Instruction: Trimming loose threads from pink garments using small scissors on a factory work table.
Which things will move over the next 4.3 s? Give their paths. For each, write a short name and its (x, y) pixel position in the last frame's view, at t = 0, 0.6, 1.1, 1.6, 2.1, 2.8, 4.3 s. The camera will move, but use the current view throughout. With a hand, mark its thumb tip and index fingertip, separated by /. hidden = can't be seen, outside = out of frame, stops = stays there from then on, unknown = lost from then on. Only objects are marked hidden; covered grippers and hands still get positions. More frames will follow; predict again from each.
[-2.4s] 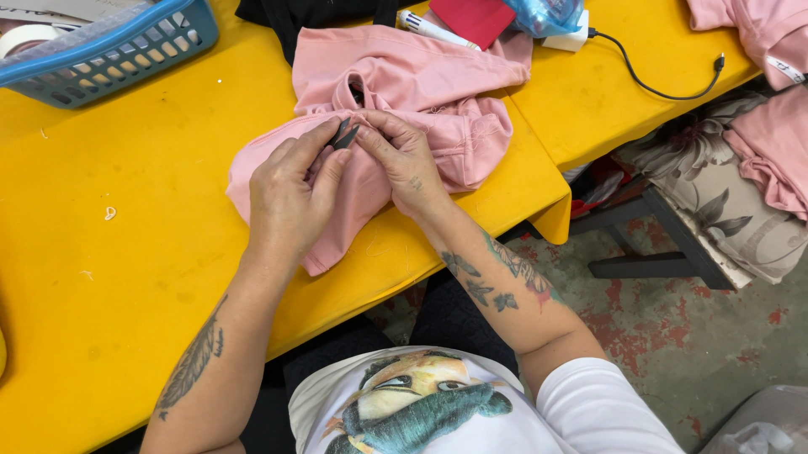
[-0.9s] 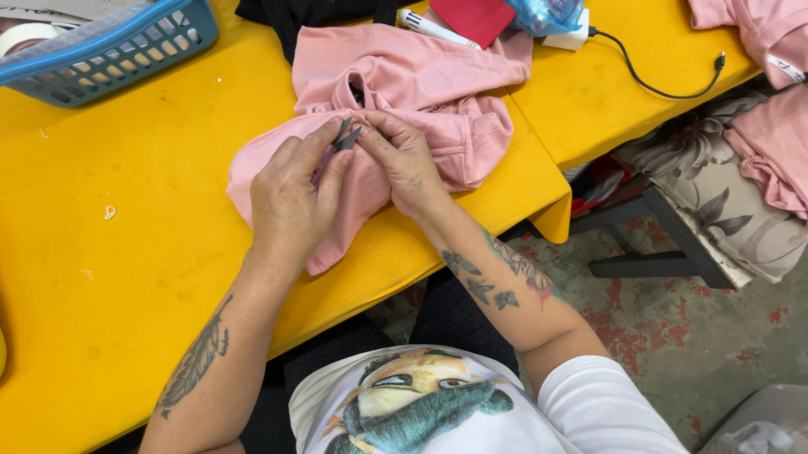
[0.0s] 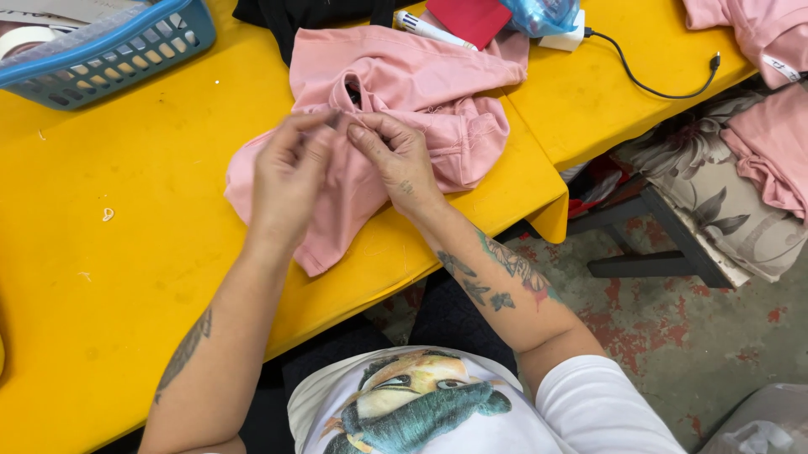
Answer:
small pink thread snips: (326, 126) (320, 115) (339, 145) stops
left hand: (314, 123)/(310, 98) (334, 128)/(325, 106) (348, 154)/(341, 125) (353, 157)/(346, 131) (356, 153)/(348, 127) (350, 153)/(341, 127) (351, 151)/(343, 122)
right hand: (349, 125)/(346, 112) (336, 144)/(342, 111) (352, 130)/(351, 115) stops

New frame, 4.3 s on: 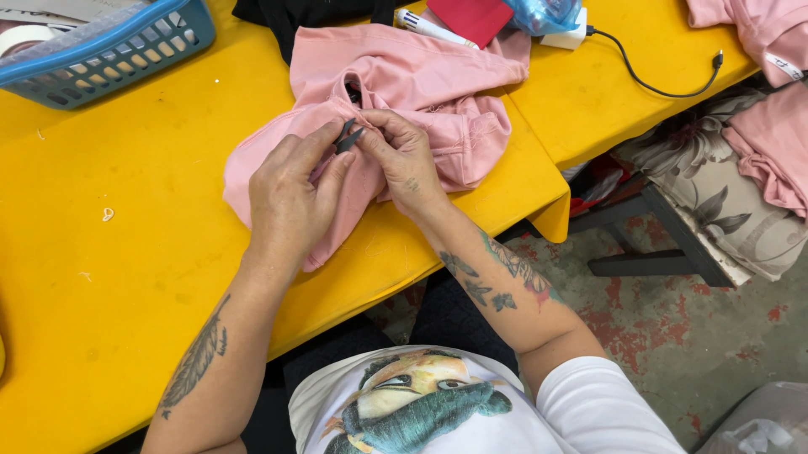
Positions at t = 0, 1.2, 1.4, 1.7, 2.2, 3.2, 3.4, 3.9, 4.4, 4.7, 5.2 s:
pink garment: (383, 115) (383, 116) (383, 117) (382, 118) (380, 118) (383, 117) (380, 116) (375, 124) (373, 126) (375, 133) (397, 135)
small pink thread snips: (343, 143) (341, 132) (341, 130) (326, 122) (343, 193) (310, 110) (394, 192) (316, 146) (334, 160) (358, 183) (324, 171)
left hand: (353, 150)/(344, 120) (338, 136)/(345, 113) (332, 128)/(343, 117) (328, 128)/(332, 123) (373, 172)/(373, 168) (336, 121)/(340, 118) (411, 190)/(412, 185) (328, 158)/(320, 127) (320, 182)/(335, 156) (348, 193)/(360, 175) (324, 188)/(326, 167)
right hand: (355, 124)/(355, 111) (350, 125)/(349, 111) (348, 128)/(347, 113) (347, 127)/(345, 116) (352, 127)/(349, 121) (344, 134)/(340, 125) (345, 127)/(341, 117) (441, 96)/(435, 103) (786, 77)/(715, 60) (414, 160)/(413, 161) (653, 135)/(642, 123)

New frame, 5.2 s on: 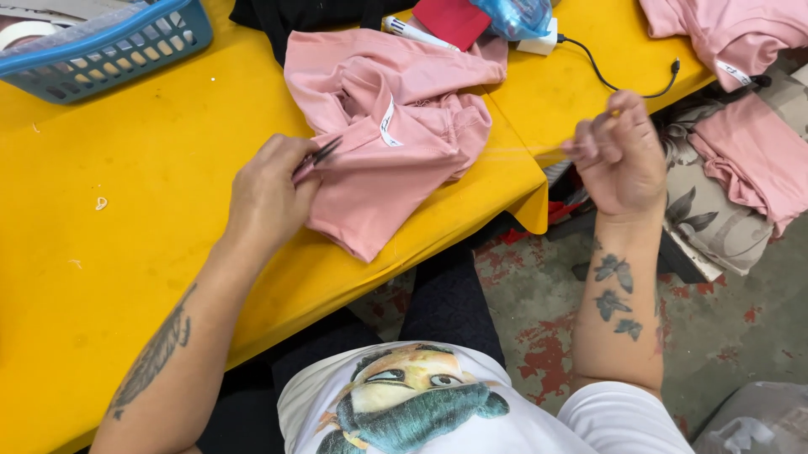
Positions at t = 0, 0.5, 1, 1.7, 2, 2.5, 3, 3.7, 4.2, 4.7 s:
pink garment: (385, 125) (389, 132) (361, 128) (355, 119) (359, 118) stops
small pink thread snips: (317, 159) (331, 191) (237, 149) (241, 138) (327, 170) stops
left hand: (316, 176)/(319, 155) (326, 214)/(343, 189) (256, 148)/(262, 136) (270, 135)/(263, 98) (334, 181)/(326, 147) (336, 183)/(329, 149) (331, 180)/(331, 149) stops
right hand: (616, 119)/(606, 110) (421, 207)/(431, 155) (400, 108)/(408, 108) (329, 146)/(325, 139) (339, 150)/(333, 140) (344, 156)/(340, 146) (343, 155)/(339, 147) (344, 156)/(338, 149) stops

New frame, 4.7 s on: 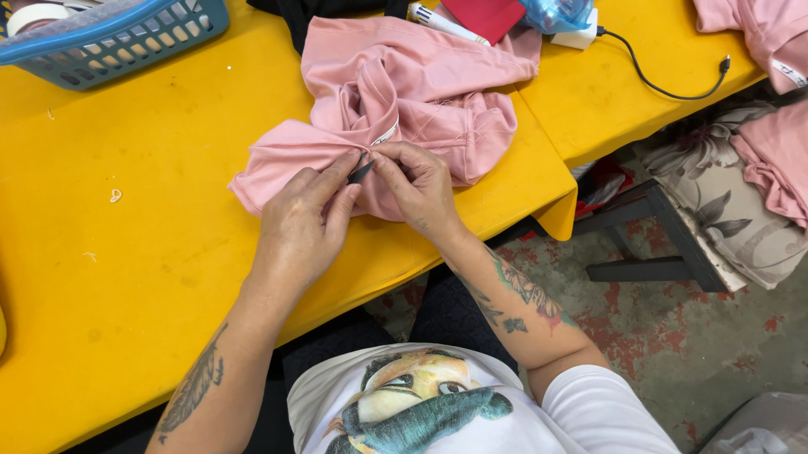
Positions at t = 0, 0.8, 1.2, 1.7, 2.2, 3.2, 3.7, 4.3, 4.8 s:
small pink thread snips: (356, 173) (349, 159) (359, 172) (356, 169) (360, 169) (381, 189) (380, 188) (378, 189) (373, 185)
left hand: (355, 188)/(359, 154) (351, 174)/(356, 145) (358, 186)/(360, 152) (357, 180)/(363, 154) (362, 182)/(367, 154) (385, 203)/(383, 172) (381, 201)/(382, 173) (380, 203)/(381, 175) (371, 192)/(378, 166)
right hand: (375, 155)/(363, 151) (380, 148)/(369, 147) (379, 149)/(368, 147) (378, 151)/(369, 151) (382, 149)/(371, 152) (385, 174)/(385, 161) (384, 173)/(384, 165) stops

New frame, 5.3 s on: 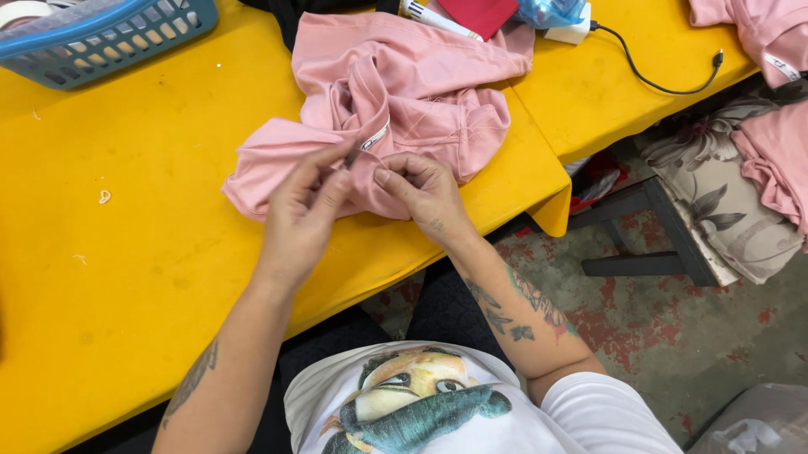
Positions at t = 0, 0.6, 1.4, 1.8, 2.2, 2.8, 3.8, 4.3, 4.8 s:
small pink thread snips: (347, 160) (368, 186) (360, 180) (365, 183) (366, 183) (365, 182) (363, 178) (345, 178) (364, 178)
left hand: (347, 174)/(353, 141) (369, 198)/(370, 170) (361, 189)/(367, 169) (367, 195)/(369, 165) (367, 196)/(369, 168) (368, 195)/(369, 166) (359, 185)/(367, 157) (364, 186)/(358, 155) (359, 177)/(367, 169)

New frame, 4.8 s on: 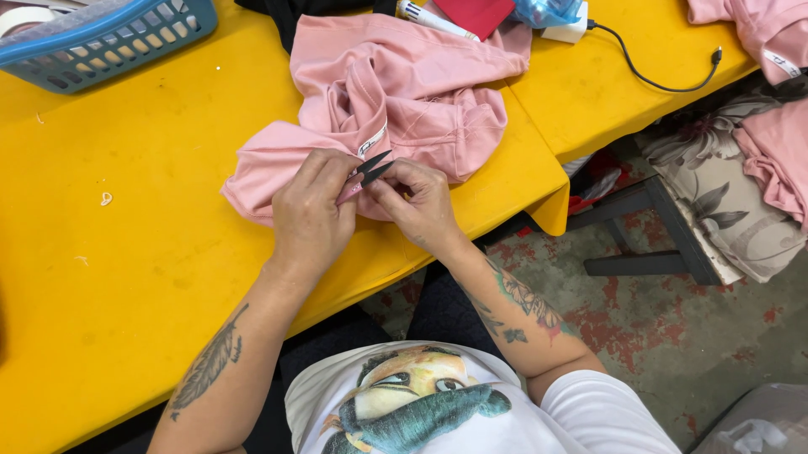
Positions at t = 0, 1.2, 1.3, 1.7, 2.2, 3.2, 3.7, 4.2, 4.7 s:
small pink thread snips: (361, 175) (334, 152) (327, 144) (307, 105) (361, 182) (359, 177) (354, 178) stops
left hand: (356, 175)/(364, 167) (344, 170)/(340, 143) (326, 155)/(327, 136) (319, 121)/(312, 93) (366, 194)/(361, 161) (366, 187)/(364, 161) (360, 188)/(358, 161) (364, 188)/(360, 158) (360, 188)/(359, 165)
right hand: (369, 180)/(365, 176) (369, 167)/(368, 166) (370, 169)/(368, 167) (373, 168)/(368, 163) (371, 164)/(367, 155) (370, 166)/(368, 162) (370, 162)/(365, 153) (372, 162)/(365, 152) (372, 164)/(366, 160)

